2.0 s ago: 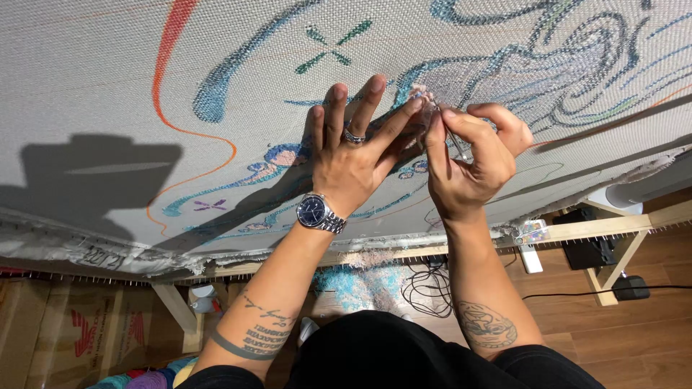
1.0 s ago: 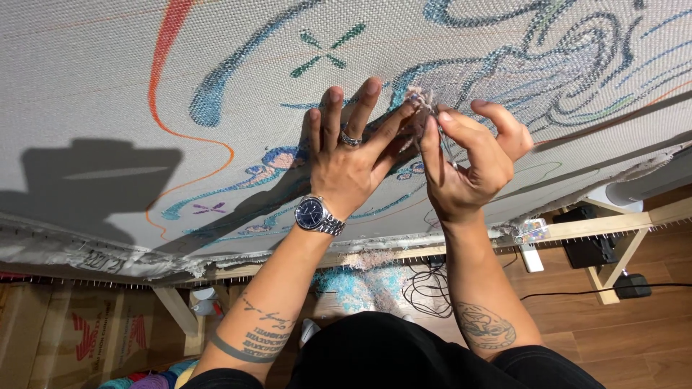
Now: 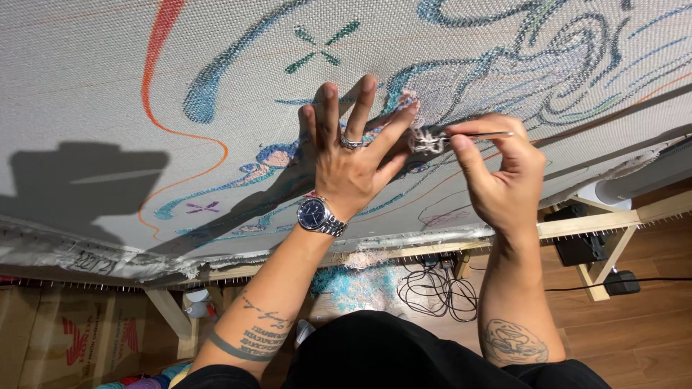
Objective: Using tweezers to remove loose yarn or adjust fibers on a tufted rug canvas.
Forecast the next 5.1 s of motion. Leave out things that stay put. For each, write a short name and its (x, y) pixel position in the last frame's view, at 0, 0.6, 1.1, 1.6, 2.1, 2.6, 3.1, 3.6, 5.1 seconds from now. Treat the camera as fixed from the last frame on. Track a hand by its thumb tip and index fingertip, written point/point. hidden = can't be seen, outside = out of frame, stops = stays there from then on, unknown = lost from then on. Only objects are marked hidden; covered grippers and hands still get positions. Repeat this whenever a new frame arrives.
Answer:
metal tweezers: (476, 135) (477, 129) (462, 139) (485, 128) (479, 123) (459, 140) (442, 123) (454, 131) (437, 118)
clump of pale pink yarn: (428, 140) (423, 154) (425, 159) hidden hidden hidden hidden hidden hidden
left hand: (408, 147)/(415, 108) (414, 147)/(417, 147) (437, 184)/(410, 152) (409, 162)/(415, 147) (403, 119)/(419, 98) (390, 128)/(414, 78) (399, 120)/(415, 81) (402, 117)/(414, 77) (394, 123)/(413, 81)
right hand: (453, 142)/(456, 130) (458, 135)/(461, 125) (440, 141)/(439, 136) (474, 132)/(462, 123) (462, 125)/(469, 108) (434, 120)/(445, 115) (428, 114)/(434, 109) (435, 120)/(443, 113) (421, 107)/(428, 99)

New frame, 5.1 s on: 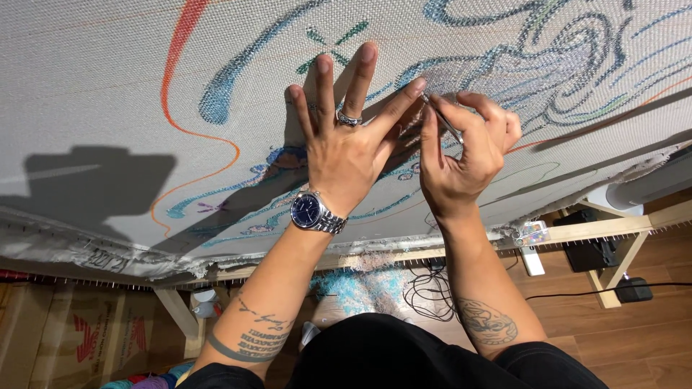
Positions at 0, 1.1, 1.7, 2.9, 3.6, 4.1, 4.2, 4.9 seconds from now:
metal tweezers: (444, 121) (454, 129) (452, 126) (488, 148) (473, 139) (463, 134) (470, 131) (453, 135)
right hand: (429, 110)/(435, 102) (436, 112)/(446, 111) (435, 112)/(442, 110) (463, 139)/(473, 136) (442, 131)/(452, 129) (439, 134)/(446, 131) (445, 132)/(452, 127) (437, 123)/(443, 116)

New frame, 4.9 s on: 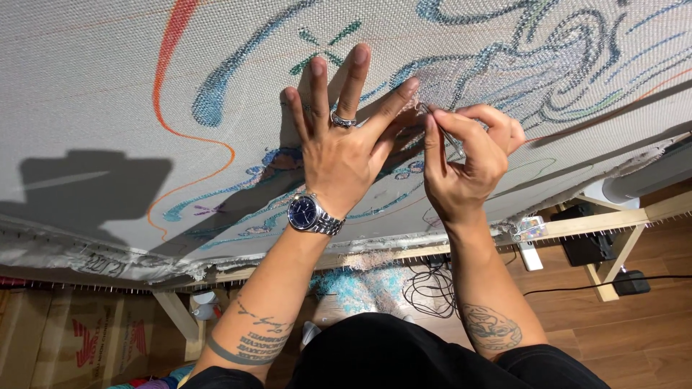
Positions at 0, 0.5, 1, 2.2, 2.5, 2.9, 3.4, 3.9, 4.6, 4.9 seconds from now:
metal tweezers: (444, 132) (448, 140) (478, 147) (475, 144) (440, 139) (475, 139) (496, 126) (470, 128) (447, 144) (440, 136)
left hand: (396, 129)/(414, 85) (401, 125)/(415, 86) (398, 124)/(415, 86) (402, 125)/(418, 86) (412, 122)/(417, 84) (401, 119)/(418, 83) (421, 107)/(418, 105) (433, 136)/(435, 114) (409, 134)/(415, 104) (403, 132)/(418, 112)
right hand: (428, 121)/(434, 114) (430, 122)/(436, 120) (461, 124)/(467, 130) (457, 121)/(463, 122) (425, 121)/(433, 120) (453, 120)/(463, 118) (468, 125)/(489, 99) (450, 119)/(465, 112) (427, 135)/(440, 126) (425, 122)/(432, 121)

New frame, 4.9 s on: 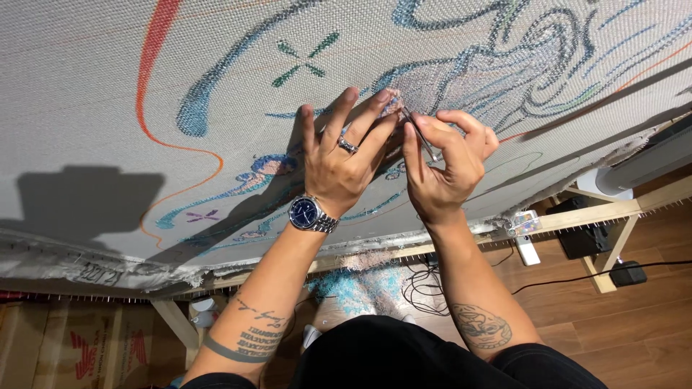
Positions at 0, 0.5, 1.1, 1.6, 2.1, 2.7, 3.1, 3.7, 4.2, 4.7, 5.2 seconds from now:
metal tweezers: (421, 136) (447, 138) (425, 134) (423, 135) (422, 133) (428, 144) (424, 141) (422, 140) (438, 146) (432, 150) (426, 134)
left hand: (385, 133)/(399, 112) (387, 128)/(397, 92) (389, 130)/(397, 92) stops
right hand: (405, 122)/(412, 121) (432, 121)/(439, 123) (410, 116)/(415, 116) (408, 117)/(413, 115) (407, 121)/(414, 117) (409, 127)/(416, 122) (408, 124)/(413, 121) (404, 127)/(411, 122) (419, 127)/(428, 124) (409, 136)/(414, 129) (412, 125)/(419, 118)

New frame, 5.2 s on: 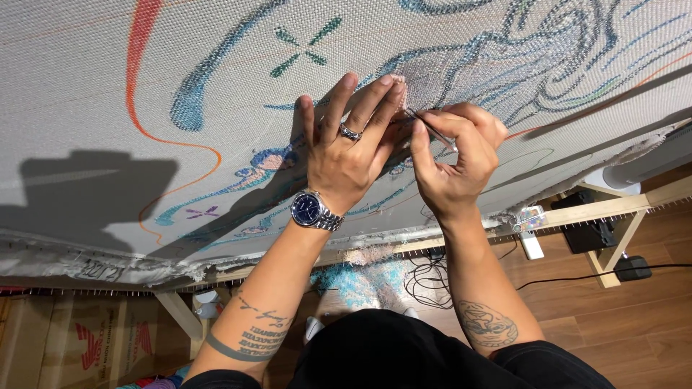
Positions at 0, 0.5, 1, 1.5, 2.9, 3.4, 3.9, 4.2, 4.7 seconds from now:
metal tweezers: (431, 129) (447, 138) (438, 131) (434, 129) (437, 132) (448, 144) (434, 135) (441, 150) (431, 137)
right hand: (417, 119)/(424, 112) (424, 134)/(431, 128) (418, 128)/(425, 122) (416, 127)/(423, 119) (416, 129)/(426, 122) (424, 139)/(432, 135) (417, 128)/(421, 122) (416, 142)/(425, 139) (415, 131)/(420, 127)

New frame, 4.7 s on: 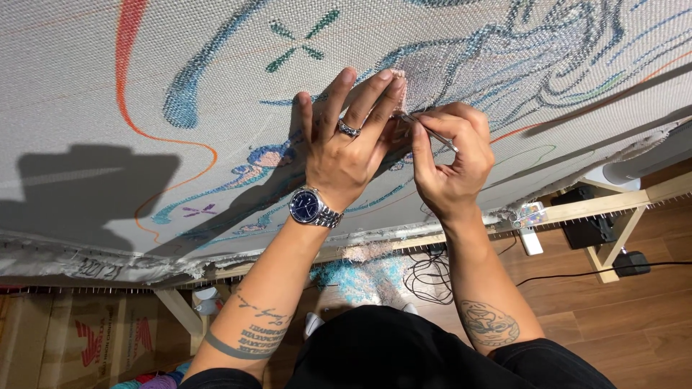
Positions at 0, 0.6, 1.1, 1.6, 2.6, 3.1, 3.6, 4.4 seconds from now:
metal tweezers: (432, 133) (434, 131) (441, 139) (441, 140) (437, 140) (453, 143) (423, 139) (436, 149)
right hand: (417, 127)/(421, 123) (416, 125)/(423, 119) (421, 133)/(430, 128) (418, 132)/(425, 129) (417, 134)/(429, 127) (430, 125)/(436, 124) (407, 131)/(413, 129) (419, 132)/(426, 137)

